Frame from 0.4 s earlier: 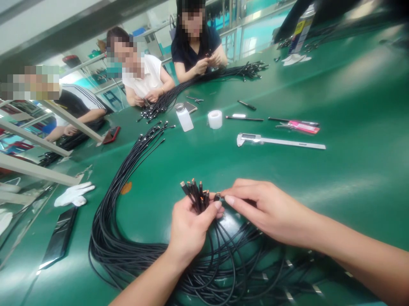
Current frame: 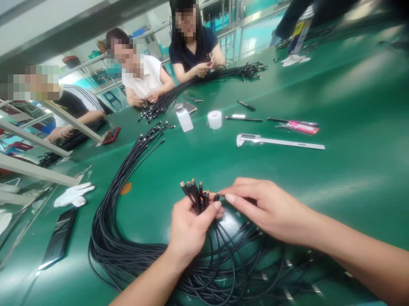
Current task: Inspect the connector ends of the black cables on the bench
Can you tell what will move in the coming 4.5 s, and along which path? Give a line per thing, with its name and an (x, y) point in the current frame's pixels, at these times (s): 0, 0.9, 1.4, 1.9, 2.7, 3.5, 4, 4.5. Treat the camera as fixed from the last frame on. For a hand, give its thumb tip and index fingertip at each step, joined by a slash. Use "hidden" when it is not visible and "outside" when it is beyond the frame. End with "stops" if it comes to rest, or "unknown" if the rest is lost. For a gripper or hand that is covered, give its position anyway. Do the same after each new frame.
small black pointed tool: (246, 200) (246, 199) (247, 191) (254, 180) (245, 200) (246, 201) (246, 201) (248, 198)
left hand: (222, 202)/(217, 197) (223, 202)/(216, 196) (221, 199)/(216, 195) (213, 193)/(214, 191) (218, 197)/(214, 194) (222, 201)/(220, 198) stops
right hand: (228, 196)/(218, 207) (228, 194)/(221, 208) (230, 191)/(233, 200) (243, 181)/(252, 187) (228, 198)/(214, 201) (228, 199)/(223, 211) (229, 200)/(224, 213) (230, 197)/(224, 208)

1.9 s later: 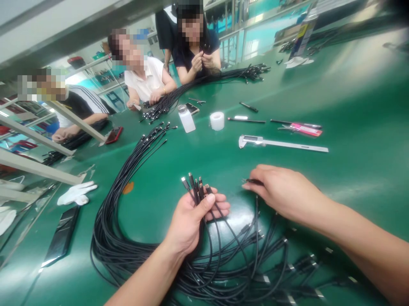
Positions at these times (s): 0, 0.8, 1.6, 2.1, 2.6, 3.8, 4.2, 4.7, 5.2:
small black pointed tool: (256, 182) (248, 201) (249, 202) (249, 202) (251, 200) (252, 195) (251, 201) stops
left hand: (216, 194)/(216, 192) (221, 198)/(217, 195) (225, 202)/(223, 198) (225, 202)/(223, 199) (224, 202)/(219, 199) (224, 202)/(219, 200) (225, 203)/(222, 200) (225, 204)/(223, 202) (226, 203)/(220, 199)
right hand: (246, 183)/(254, 188) (231, 199)/(217, 202) (231, 200)/(225, 212) (232, 201)/(227, 214) (232, 198)/(227, 209) (234, 190)/(225, 196) (231, 199)/(225, 208) stops

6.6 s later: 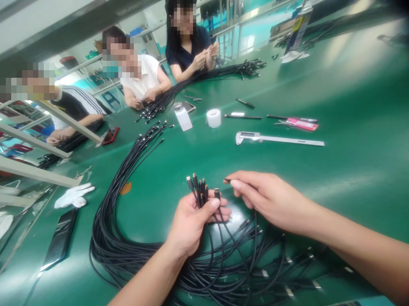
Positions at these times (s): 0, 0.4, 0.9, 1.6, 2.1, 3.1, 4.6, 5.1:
bundle of black cables: (201, 196) (207, 197) (208, 198) (199, 190) (197, 194) (172, 190) (196, 193) (196, 194)
small black pointed tool: (239, 184) (236, 193) (236, 189) (246, 180) (241, 188) (213, 218) (233, 196) (233, 197)
left hand: (222, 199)/(218, 196) (229, 210)/(217, 201) (230, 210)/(221, 199) (211, 191)/(214, 193) (213, 192)/(207, 194) (190, 192)/(187, 183) (213, 194)/(210, 193) (213, 195)/(211, 192)
right hand: (232, 181)/(225, 188) (223, 201)/(220, 206) (221, 200)/(227, 204) (230, 184)/(227, 178) (226, 186)/(216, 179) (200, 223)/(208, 221) (217, 193)/(203, 192) (217, 194)/(204, 193)

